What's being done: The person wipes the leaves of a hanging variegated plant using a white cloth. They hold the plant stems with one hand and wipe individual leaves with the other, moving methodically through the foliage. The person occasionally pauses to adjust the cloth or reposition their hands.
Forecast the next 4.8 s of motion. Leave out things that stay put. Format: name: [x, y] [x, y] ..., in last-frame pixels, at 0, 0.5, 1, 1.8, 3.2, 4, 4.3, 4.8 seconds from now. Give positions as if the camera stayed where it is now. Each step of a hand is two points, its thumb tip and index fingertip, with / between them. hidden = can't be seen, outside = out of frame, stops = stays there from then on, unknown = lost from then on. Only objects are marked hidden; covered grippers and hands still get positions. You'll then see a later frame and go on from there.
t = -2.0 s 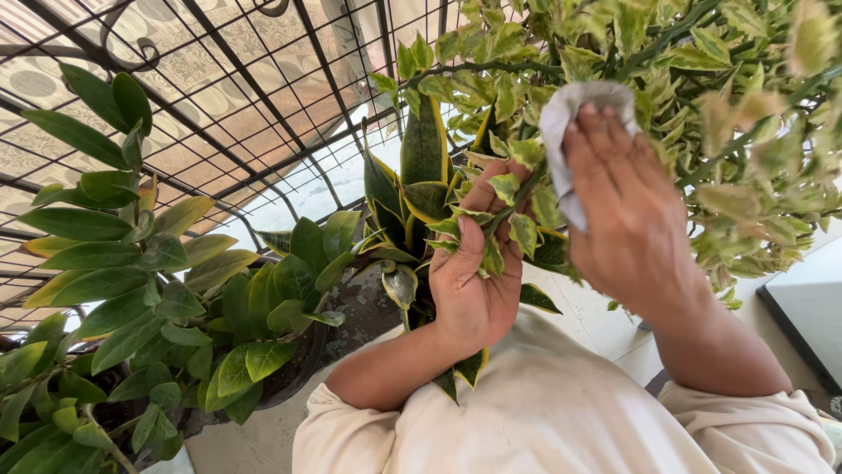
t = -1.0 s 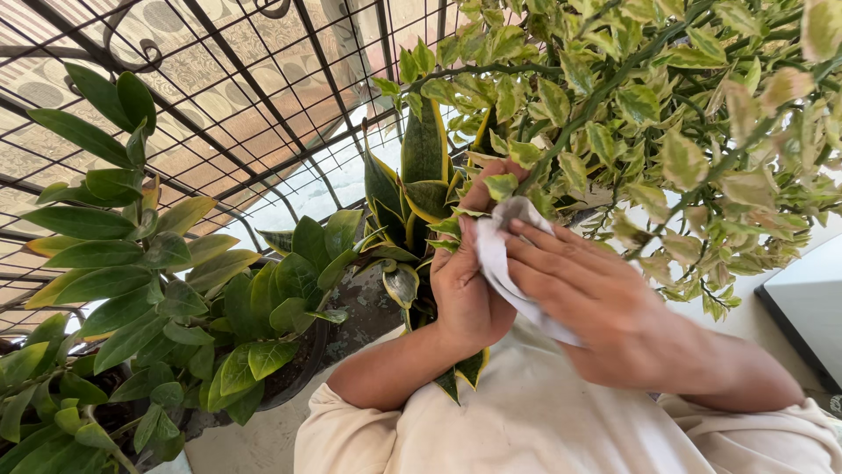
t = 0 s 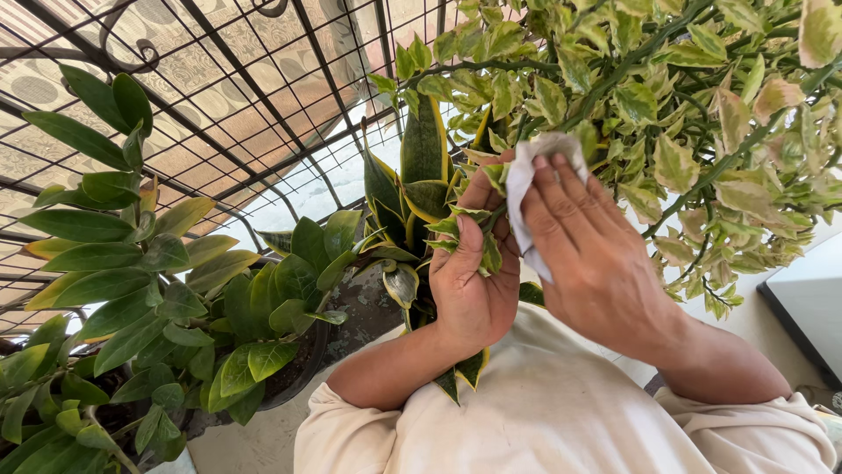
white cloth: [537, 184] [504, 239] [593, 168] [495, 273] [611, 229] outside outside [814, 182]
left hand: [462, 219]/[489, 165] [454, 218]/[483, 172] [453, 218]/[489, 170] [459, 225]/[502, 195] [531, 188]/[540, 122] [713, 196]/[750, 152] [741, 192]/[810, 162] [715, 167]/[783, 155]
right hand: [547, 245]/[532, 184] [536, 312]/[496, 232] [614, 215]/[610, 163] [529, 335]/[495, 270] [634, 285]/[627, 213] outside outside [774, 240]/[837, 175]

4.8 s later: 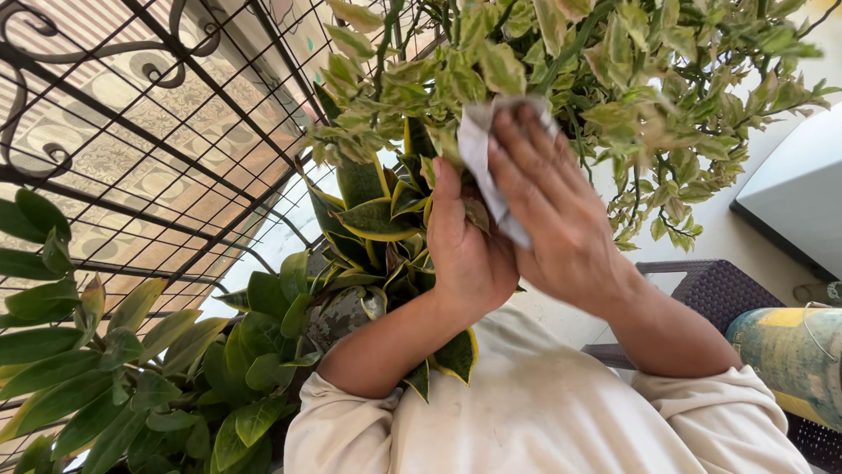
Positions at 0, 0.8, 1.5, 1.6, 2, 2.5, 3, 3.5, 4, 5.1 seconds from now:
white cloth: [495, 151] outside [427, 88] [430, 108] [440, 235] [477, 185] [428, 314] [680, 54] [513, 132] [564, 243]
left hand: [437, 165]/[491, 124] [484, 269]/[467, 144] [448, 179]/[394, 114] [444, 168]/[407, 113] [384, 261]/[363, 206] [341, 324]/[366, 244] [371, 343]/[396, 266] [480, 453]/[422, 333] [510, 250]/[457, 206] [512, 230]/[482, 198]
right hand: [506, 207]/[496, 143] outside [459, 133]/[432, 71] [464, 160]/[437, 103] [471, 255]/[440, 230] [506, 231]/[490, 182] [471, 346]/[429, 313] [709, 118]/[704, 68] [551, 155]/[519, 114] [597, 258]/[561, 242]

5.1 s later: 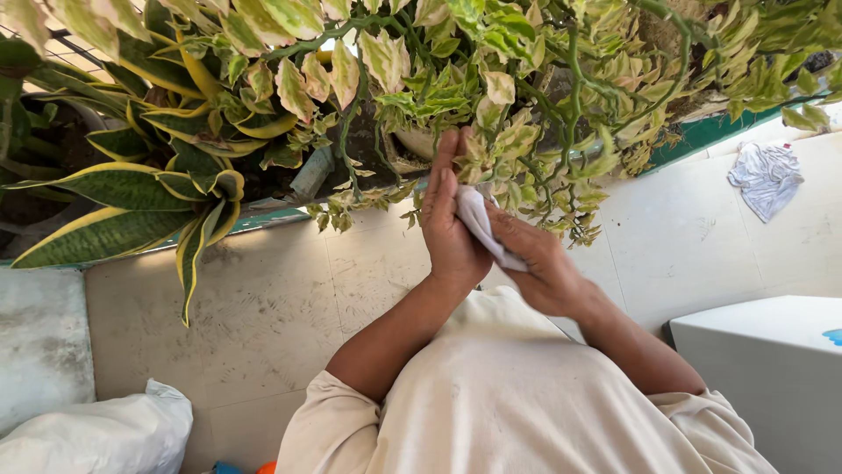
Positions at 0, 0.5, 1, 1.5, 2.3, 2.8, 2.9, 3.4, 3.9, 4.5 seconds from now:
white cloth: [482, 224] [565, 119] [474, 166] [467, 205] [489, 163] [486, 187] [492, 185] [620, 191] [536, 134] [397, 230]
left hand: [450, 173]/[449, 132] [416, 171]/[434, 135] [428, 174]/[441, 133] [450, 180]/[442, 133] [447, 170]/[451, 131] [480, 161]/[479, 112] [478, 147]/[499, 103] [595, 116]/[601, 74] [537, 121]/[545, 69] [368, 182]/[370, 142]
right hand: [496, 256]/[480, 220] [565, 155]/[578, 121] [481, 207]/[476, 154] [486, 250]/[467, 196] [489, 206]/[493, 148] [491, 231]/[490, 178] [499, 237]/[501, 181] [615, 243]/[651, 180] [527, 191]/[546, 133] [421, 271]/[400, 229]

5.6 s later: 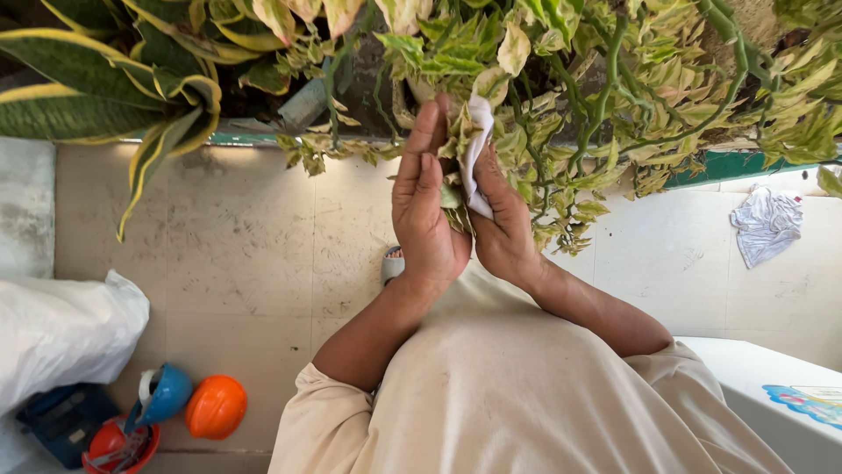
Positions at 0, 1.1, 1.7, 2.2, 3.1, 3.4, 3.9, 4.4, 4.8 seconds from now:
white cloth: [478, 147] [517, 85] [512, 114] [570, 96] [484, 128] [476, 129] [546, 105] [444, 155] [495, 152]
left hand: [431, 156]/[430, 107] [386, 175]/[396, 143] [498, 188]/[473, 149] [455, 160]/[458, 134] [365, 218]/[435, 132] [413, 258]/[425, 136] [397, 193]/[408, 143] [413, 191]/[432, 150] [400, 189]/[420, 144]
right hand: [475, 195]/[472, 140] [516, 125]/[513, 72] [514, 148]/[499, 104] [575, 137]/[567, 95] [489, 169]/[482, 125] [482, 168]/[476, 121] [564, 151]/[566, 114] [463, 195]/[445, 148] [520, 183]/[499, 164]

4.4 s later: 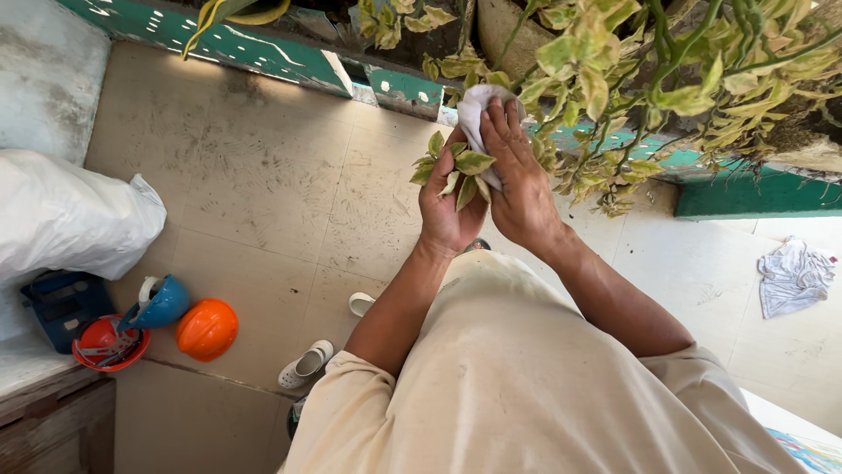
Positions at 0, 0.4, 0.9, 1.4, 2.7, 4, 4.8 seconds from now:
white cloth: [482, 121] [531, 132] [479, 110] [562, 107] [535, 82] [502, 116] [498, 110]
left hand: [442, 152]/[469, 118] [430, 146]/[459, 108] [435, 147]/[462, 113] [438, 141]/[465, 104] [441, 148]/[468, 109] [427, 146]/[459, 114] [423, 161]/[457, 124]
right hand: [488, 166]/[484, 113] [546, 168]/[532, 145] [492, 153]/[485, 104] [560, 165]/[559, 118] [556, 98]/[542, 68] [528, 148]/[515, 106] [523, 145]/[495, 114]

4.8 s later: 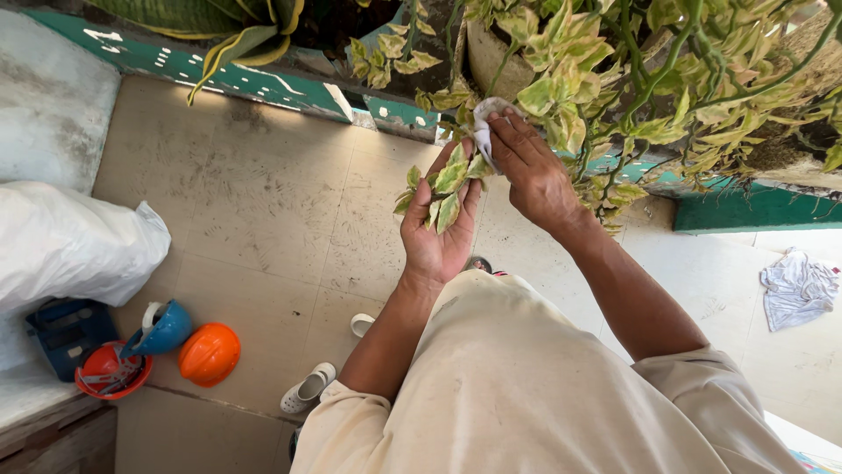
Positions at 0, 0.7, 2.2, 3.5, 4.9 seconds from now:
white cloth: [491, 128] [635, 233] [581, 150] [608, 192] [807, 43]
left hand: [420, 179]/[452, 142] [440, 147]/[449, 97] [478, 115]/[507, 98] [520, 140]/[552, 98] [637, 129]/[681, 93]
right hand: [516, 160]/[488, 131] [698, 263]/[658, 212] [587, 197]/[585, 161] [642, 235]/[616, 183] [771, 97]/[823, 47]

